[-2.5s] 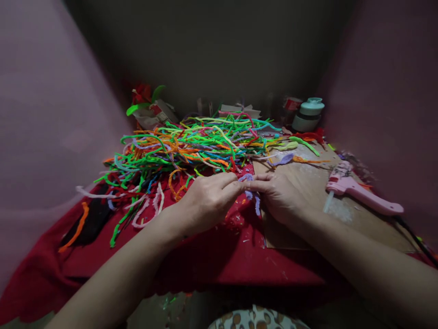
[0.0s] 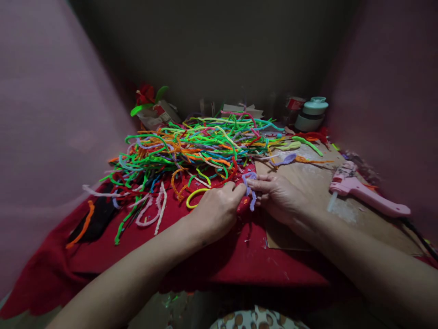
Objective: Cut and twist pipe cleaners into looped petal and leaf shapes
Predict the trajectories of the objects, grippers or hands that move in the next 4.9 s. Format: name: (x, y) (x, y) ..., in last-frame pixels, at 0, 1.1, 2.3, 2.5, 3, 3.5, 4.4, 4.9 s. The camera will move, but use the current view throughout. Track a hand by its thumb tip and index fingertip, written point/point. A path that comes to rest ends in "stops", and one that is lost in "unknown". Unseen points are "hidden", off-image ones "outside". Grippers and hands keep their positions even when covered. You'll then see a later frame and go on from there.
lavender pipe cleaner: (249, 186) (248, 185) (239, 176) (241, 177) (242, 177) (243, 176) (248, 180) (248, 182)
left hand: (232, 200)/(242, 196) (249, 192)/(247, 200) (240, 181)/(236, 182) (242, 184)/(237, 186) (243, 185)/(242, 183) (246, 184)/(245, 183) (247, 188)/(242, 194) (246, 190)/(247, 191)
right hand: (246, 182)/(248, 184) (247, 177)/(248, 182) (245, 183)/(248, 186) (249, 176)/(251, 180) (243, 184)/(243, 191) (242, 184)/(245, 193) (253, 169)/(251, 179) (251, 172)/(252, 182)

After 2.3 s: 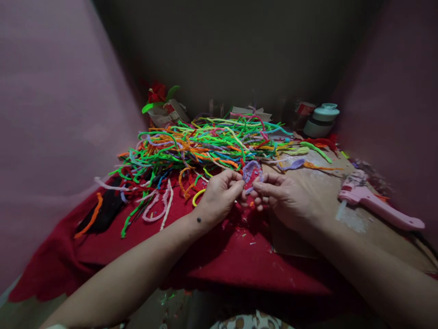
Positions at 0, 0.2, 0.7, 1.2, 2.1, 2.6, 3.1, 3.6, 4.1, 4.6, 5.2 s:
lavender pipe cleaner: (248, 177) (250, 178) (252, 178) (253, 178) (258, 182) (258, 184) (260, 184) (259, 174) (247, 192) stops
left hand: (249, 182)/(245, 184) (251, 185)/(246, 187) (253, 187)/(251, 185) (256, 186)/(255, 185) (256, 190)/(251, 196) (255, 192)/(256, 193) (259, 195)/(252, 198) (257, 190)/(251, 188) (252, 190)/(252, 188) (253, 189)/(250, 188) (253, 186)/(246, 190)
right hand: (255, 185)/(258, 188) (260, 178)/(262, 182) (253, 186)/(252, 193) (252, 185)/(254, 195) (264, 172)/(261, 181) (261, 175)/(261, 184) (264, 172)/(267, 180) (255, 182)/(251, 187) (244, 196)/(249, 208) (245, 200)/(249, 212) (247, 196)/(257, 212)

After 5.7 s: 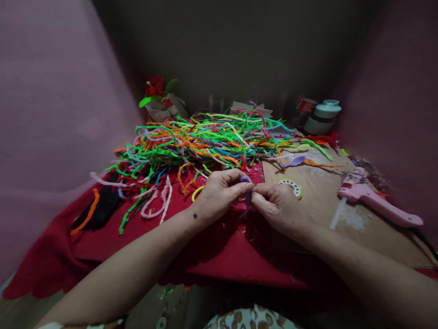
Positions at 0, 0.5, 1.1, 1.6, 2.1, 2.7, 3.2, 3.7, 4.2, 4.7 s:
lavender pipe cleaner: (248, 190) (246, 192) (248, 193) (247, 197) (246, 194) (248, 195) (249, 199) (246, 199) (257, 177) (256, 175)
left hand: (254, 185)/(251, 191) (252, 183)/(243, 188) (252, 184)/(252, 187) (247, 183)/(244, 191) (253, 185)/(243, 191) (254, 186)/(249, 191) (250, 185)/(247, 186) (250, 182)/(243, 189) (249, 191)/(246, 197) (246, 179)/(246, 184)
right hand: (255, 197)/(265, 210) (246, 197)/(247, 209) (244, 197)/(257, 210) (242, 199)/(251, 212) (242, 199)/(254, 209) (241, 203)/(256, 213) (245, 203)/(254, 216) (244, 204)/(254, 216) (251, 182)/(258, 195) (251, 184)/(248, 187)

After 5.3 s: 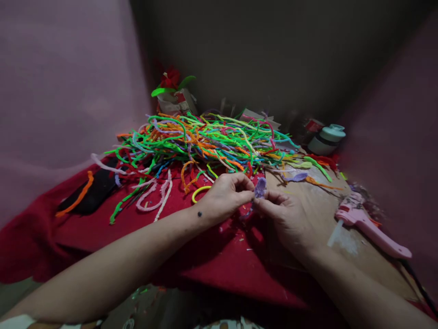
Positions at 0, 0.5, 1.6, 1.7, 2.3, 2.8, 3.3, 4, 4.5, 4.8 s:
lavender pipe cleaner: (259, 190) (256, 194) (256, 193) (256, 192) (255, 200) (272, 181) (278, 181) stops
left hand: (257, 196)/(258, 195) (247, 202)/(248, 203) (253, 202)/(253, 202) (254, 201)/(255, 200) (262, 193)/(261, 195) (278, 183)/(265, 189) (276, 183)/(267, 187) (282, 201)/(273, 206) (274, 189)/(267, 200) (279, 192)/(268, 200)
right hand: (254, 200)/(254, 204) (251, 204)/(252, 213) (251, 202)/(252, 211) (252, 202)/(253, 209) (250, 204)/(254, 215) (269, 186)/(270, 194) (277, 180)/(280, 191) (275, 184)/(276, 186) stops

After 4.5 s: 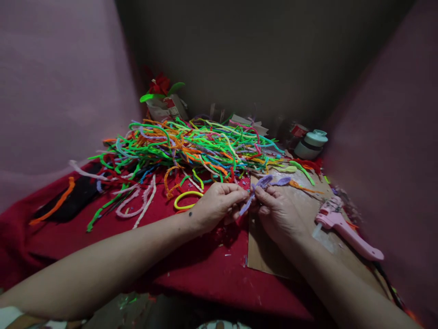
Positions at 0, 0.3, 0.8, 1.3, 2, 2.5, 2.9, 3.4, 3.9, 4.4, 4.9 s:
lavender pipe cleaner: (255, 190) (255, 188) (252, 193) (251, 197) (251, 204) (246, 208) (245, 211) stops
scissors with yellow and red handles: (190, 200) (190, 200) (190, 200) (208, 206) (209, 219) (205, 221) (202, 225) stops
left hand: (251, 196)/(244, 206) (255, 198)/(245, 206) (239, 200)/(238, 210) (191, 207)/(191, 212) (193, 217)/(193, 226) (190, 222)/(189, 229) (181, 226)/(185, 231) (176, 225)/(185, 229) (178, 228)/(185, 230) (177, 228)/(183, 231) (177, 224)/(182, 229)
right hand: (254, 188)/(257, 189) (252, 190)/(255, 191) (250, 194)/(251, 196) (251, 196)/(252, 201) (251, 203)/(254, 206) (244, 207)/(247, 213) (240, 212)/(246, 214) (239, 211)/(244, 215) (238, 214)/(242, 218) (239, 216)/(245, 220) (239, 212)/(244, 217)

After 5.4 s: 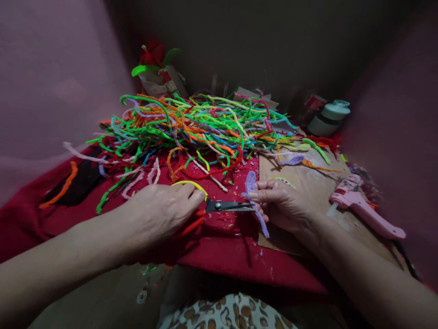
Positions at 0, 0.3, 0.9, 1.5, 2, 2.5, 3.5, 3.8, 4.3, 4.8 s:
lavender pipe cleaner: (252, 196) (252, 197) (252, 197) (252, 199) (263, 173) (262, 173) (266, 171) (263, 172) stops
scissors with yellow and red handles: (207, 207) (207, 208) (207, 211) (209, 211) (207, 174) (192, 171) stops
left hand: (185, 204)/(190, 207) (183, 205)/(192, 207) (181, 209)/(191, 212) (181, 207)/(194, 211) (192, 175)/(192, 179) (254, 175)/(244, 186) (263, 185)/(254, 183) (257, 187)/(248, 193) (253, 183)/(253, 181) (258, 177)/(252, 186)
right hand: (248, 196)/(255, 200) (248, 198)/(256, 202) (248, 199)/(254, 202) (247, 200)/(255, 205) (261, 172)/(265, 178) (257, 177)/(254, 182) (260, 176)/(259, 178) (258, 178)/(260, 184) (254, 180)/(258, 191) (256, 178)/(258, 187)

